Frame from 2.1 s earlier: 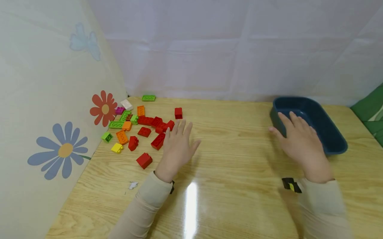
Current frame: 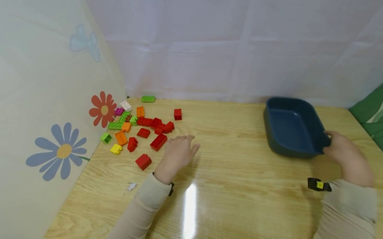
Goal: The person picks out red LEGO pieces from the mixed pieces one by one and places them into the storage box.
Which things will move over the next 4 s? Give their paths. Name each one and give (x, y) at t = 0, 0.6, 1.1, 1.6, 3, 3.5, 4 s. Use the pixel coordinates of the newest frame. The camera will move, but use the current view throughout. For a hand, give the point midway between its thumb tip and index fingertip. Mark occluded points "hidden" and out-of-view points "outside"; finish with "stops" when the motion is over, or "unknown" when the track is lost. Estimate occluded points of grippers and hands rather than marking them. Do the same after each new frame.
dark blue storage box: (296, 127) (276, 125) (259, 124) (238, 122) (229, 120) stops
left hand: (205, 141) (205, 142) (205, 142) (206, 143) (197, 157) (176, 163) (161, 158)
right hand: (339, 141) (314, 135) (292, 131) (270, 128) (261, 124) stops

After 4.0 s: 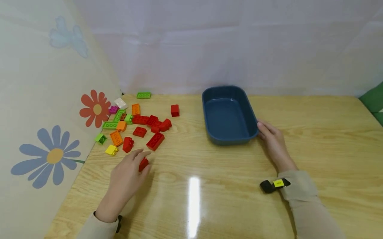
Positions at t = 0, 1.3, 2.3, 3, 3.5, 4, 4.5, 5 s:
tall red LEGO brick: (142, 164) (150, 153) (186, 134) (225, 126) (232, 128) (231, 132) (221, 134) (221, 134)
left hand: (158, 159) (163, 154) (198, 134) (238, 127) (245, 129) (243, 132) (240, 131) (234, 119)

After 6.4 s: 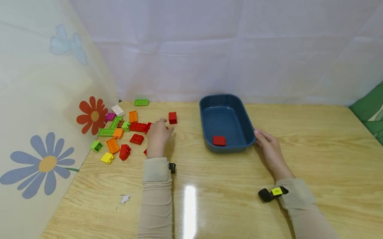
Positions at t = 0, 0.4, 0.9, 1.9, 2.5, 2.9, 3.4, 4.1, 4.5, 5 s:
small red LEGO brick: hidden hidden hidden (172, 121) (187, 118) (201, 116) (216, 125) (221, 131) stops
left hand: (178, 123) (179, 127) (178, 128) (184, 121) (199, 116) (213, 115) (227, 126) (231, 132) stops

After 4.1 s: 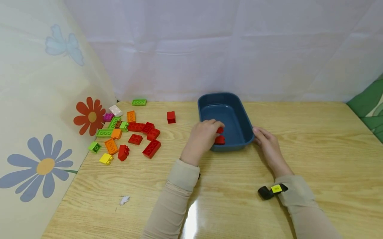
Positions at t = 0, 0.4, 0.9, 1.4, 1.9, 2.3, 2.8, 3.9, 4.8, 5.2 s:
left hand: (230, 131) (229, 131) (228, 130) (229, 130) (228, 126) (222, 122) (220, 118) (180, 125) (165, 137) (165, 142)

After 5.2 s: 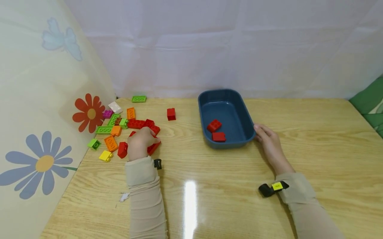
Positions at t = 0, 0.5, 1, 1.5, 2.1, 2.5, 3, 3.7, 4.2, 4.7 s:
long red LEGO brick: (153, 147) (154, 146) (155, 145) (160, 134) (166, 120) (173, 115) (188, 112) (204, 112) (222, 119) (233, 127)
left hand: (165, 140) (167, 143) (166, 144) (171, 135) (176, 120) (184, 113) (199, 110) (215, 111) (234, 118) (244, 126)

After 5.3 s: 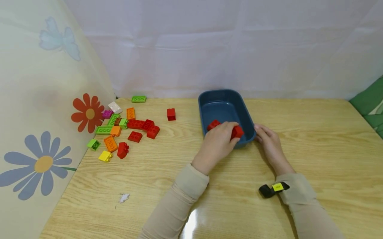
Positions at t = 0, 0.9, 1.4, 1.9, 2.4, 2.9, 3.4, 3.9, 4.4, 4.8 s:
left hand: (247, 132) (244, 133) (242, 130) (230, 123) (213, 117) (197, 115) (181, 117) (167, 116) (161, 118) (161, 120)

